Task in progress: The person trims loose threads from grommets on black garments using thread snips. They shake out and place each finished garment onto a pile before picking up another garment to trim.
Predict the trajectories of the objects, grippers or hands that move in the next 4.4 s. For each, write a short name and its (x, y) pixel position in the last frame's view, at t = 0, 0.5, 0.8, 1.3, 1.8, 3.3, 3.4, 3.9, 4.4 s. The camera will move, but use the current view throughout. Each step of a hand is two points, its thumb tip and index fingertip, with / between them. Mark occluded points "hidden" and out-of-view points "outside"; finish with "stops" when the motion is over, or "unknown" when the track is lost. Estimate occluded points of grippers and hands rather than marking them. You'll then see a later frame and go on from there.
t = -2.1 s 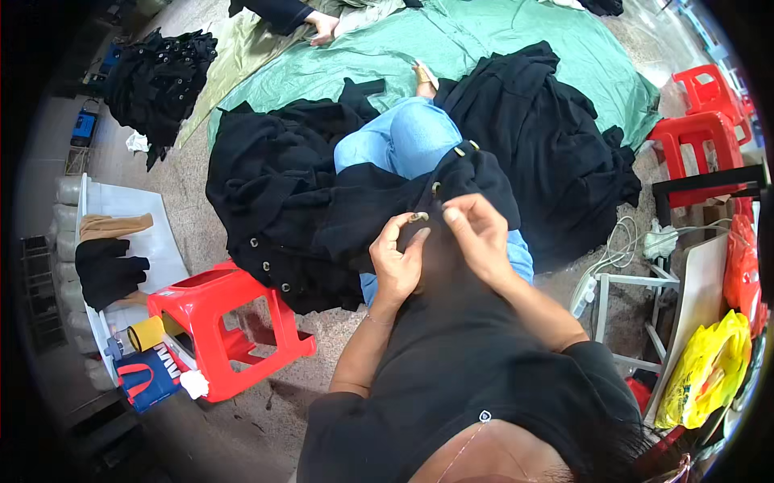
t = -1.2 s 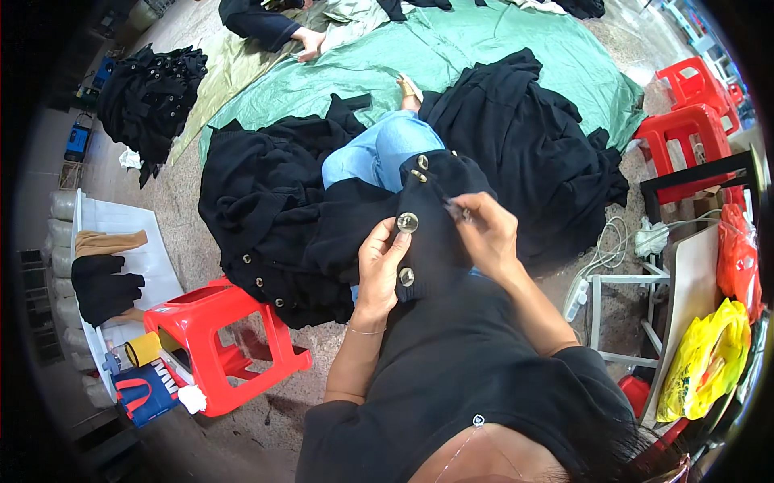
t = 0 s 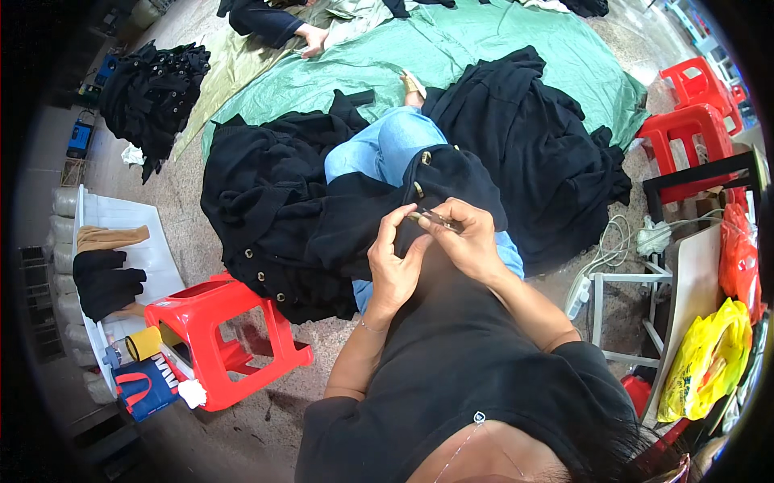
left hand: (429, 231)/(411, 206) (412, 226)/(410, 216) (413, 225)/(409, 214) (415, 227)/(408, 216) (416, 228)/(411, 217) (417, 229)/(412, 211) (416, 227)/(410, 211) (386, 217)/(386, 210) (403, 222)/(406, 213)

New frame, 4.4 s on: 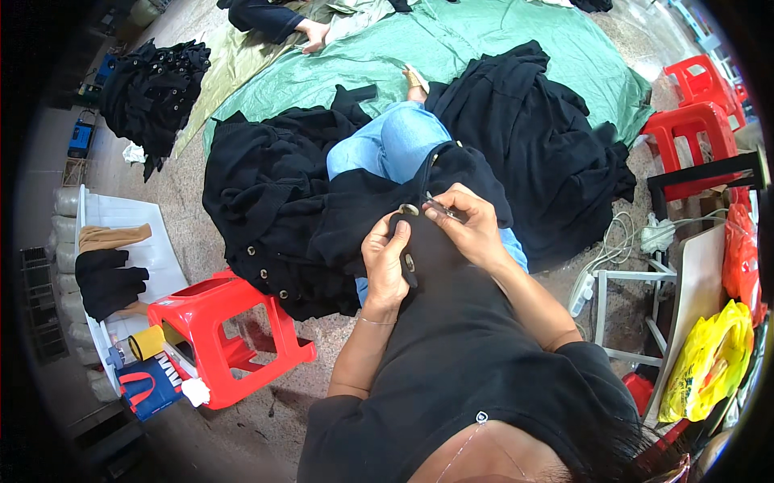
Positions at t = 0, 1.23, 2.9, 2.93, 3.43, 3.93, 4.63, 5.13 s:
metal thread snips: (444, 210) (471, 158) (453, 242) (453, 239) (459, 215) (452, 213) (448, 221) (447, 220)
left hand: (406, 221)/(409, 211) (429, 230)/(428, 218) (419, 223)/(431, 227) (419, 223)/(431, 227) (426, 229)/(432, 207) stops
right hand: (432, 212)/(431, 206) (457, 156)/(461, 147) (463, 237)/(450, 222) (464, 235)/(450, 220) (447, 217)/(444, 209) (456, 214)/(459, 208) (444, 225)/(453, 215) unknown

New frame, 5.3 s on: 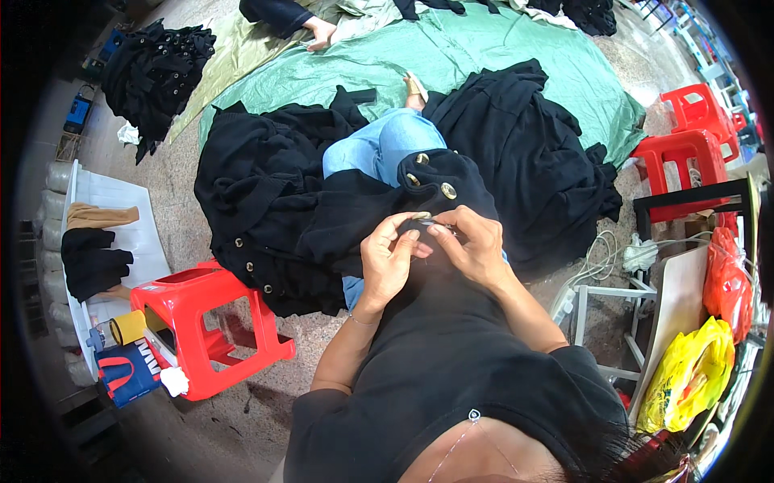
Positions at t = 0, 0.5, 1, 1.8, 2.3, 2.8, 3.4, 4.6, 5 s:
metal thread snips: (439, 225) (441, 225) (572, 181) (433, 169) hidden hidden (492, 259) (503, 200) (483, 178)
black buttoned cardigan: (395, 205) (395, 205) (417, 224) (404, 210) (511, 45) (655, 73) (513, 132) stops
black buttoned cardigan: (255, 178) (255, 178) (255, 178) (255, 178) (255, 178) (255, 178) (255, 178) (269, 187) (168, 173)
right hand: (431, 229)/(441, 222) (440, 227)/(447, 223) (553, 164)/(530, 169) (438, 186)/(432, 172) (657, 49)/(656, 34) (740, 151)/(746, 149) (494, 248)/(495, 261) (509, 181)/(502, 194) (468, 174)/(464, 182)

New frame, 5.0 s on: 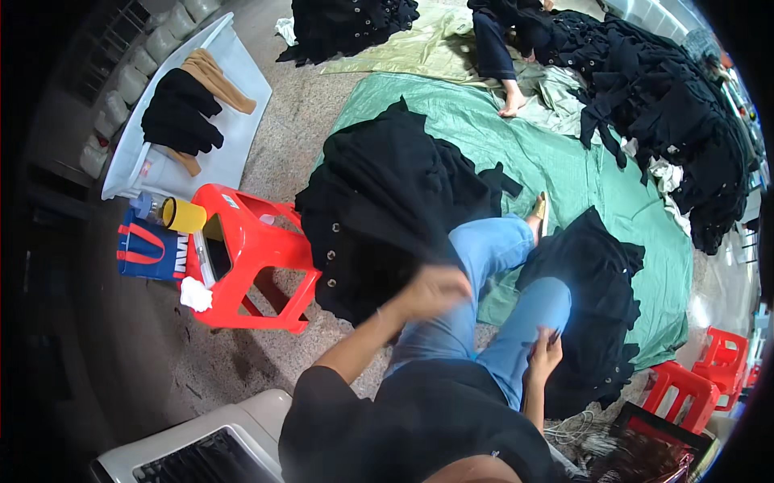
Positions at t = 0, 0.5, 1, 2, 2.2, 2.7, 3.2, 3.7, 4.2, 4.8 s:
metal thread snips: (553, 338) (552, 337) (546, 335) (532, 331) (542, 321) (527, 323) (571, 335) hidden hidden (595, 362)
black buttoned cardigan: (393, 211) (461, 299) (468, 308) (496, 310) (492, 298) (486, 309) (600, 366) (517, 340) (534, 350) (505, 341)
left hand: (462, 296)/(466, 297) (510, 387)/(534, 375) (384, 290)/(389, 293) (441, 227)/(429, 216) (407, 306)/(417, 297) (406, 222)/(407, 224) (498, 185)/(496, 177) (548, 267)/(565, 296) (487, 288)/(467, 264) (519, 336)/(530, 325)
right hand: (547, 329)/(539, 330) (540, 335)/(543, 332) (435, 354)/(441, 320) (524, 325)/(527, 323) (531, 315)/(533, 313) (515, 319)/(517, 317) (559, 328)/(561, 322) (546, 396)/(544, 355) (454, 371)/(450, 356) (574, 348)/(577, 335)

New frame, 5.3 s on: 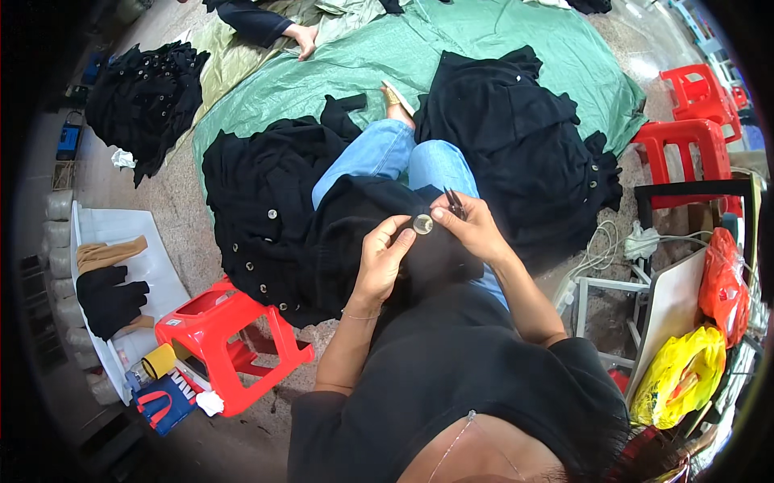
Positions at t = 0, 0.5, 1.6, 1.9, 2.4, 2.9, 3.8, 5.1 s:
metal thread snips: (455, 203) (442, 221) (427, 211) (427, 213) (428, 215) (448, 203) (439, 211) (425, 220)
black buttoned cardigan: (381, 235) (378, 233) (368, 229) (368, 229) (369, 229) (374, 231) (366, 225) (365, 224)
left hand: (414, 229)/(420, 221) (413, 223)/(416, 216) (406, 218)/(406, 205) (407, 220)/(407, 206) (407, 221)/(403, 209) (425, 226)/(418, 204) (420, 225)/(417, 214) (409, 223)/(409, 215)
right hand: (432, 211)/(431, 215) (448, 220)/(428, 204) (425, 214)/(433, 211) (423, 214)/(432, 212) (426, 216)/(436, 215) (434, 202)/(437, 199) (427, 216)/(425, 208) (421, 223)/(431, 216)

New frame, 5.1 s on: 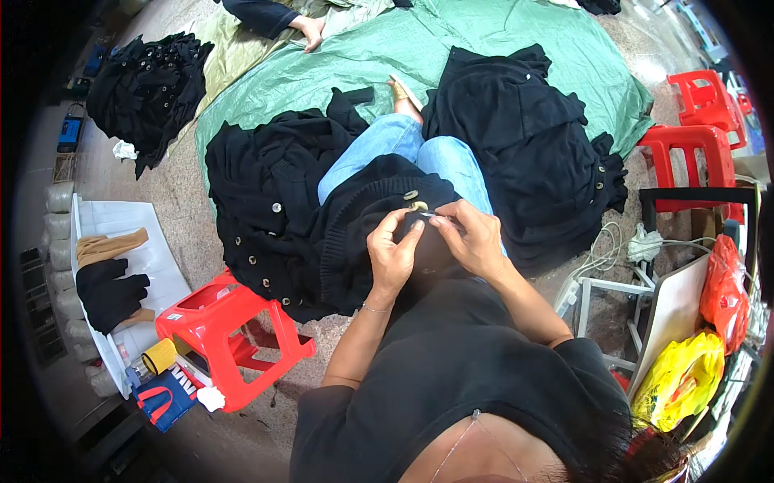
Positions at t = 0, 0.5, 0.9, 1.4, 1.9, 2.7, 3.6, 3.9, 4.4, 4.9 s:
metal thread snips: (437, 217) (459, 199) (445, 218) (467, 194) (476, 169) (446, 229) (452, 214) (447, 212) (438, 215) (440, 222)
left hand: (420, 220)/(421, 212) (422, 224)/(421, 212) (422, 223)/(422, 214) (425, 226)/(426, 216) (428, 238)/(429, 227) (425, 223)/(419, 218) (432, 226)/(427, 214) (437, 229)/(429, 211) (424, 223)/(418, 214) (428, 224)/(421, 214)
right hand: (432, 220)/(443, 213) (449, 202)/(449, 198) (443, 219)/(440, 199) (452, 193)/(452, 195) (462, 168)/(465, 167) (438, 232)/(445, 218) (441, 220)/(440, 211) (434, 216)/(435, 217) (441, 217)/(445, 214) (435, 224)/(443, 220)

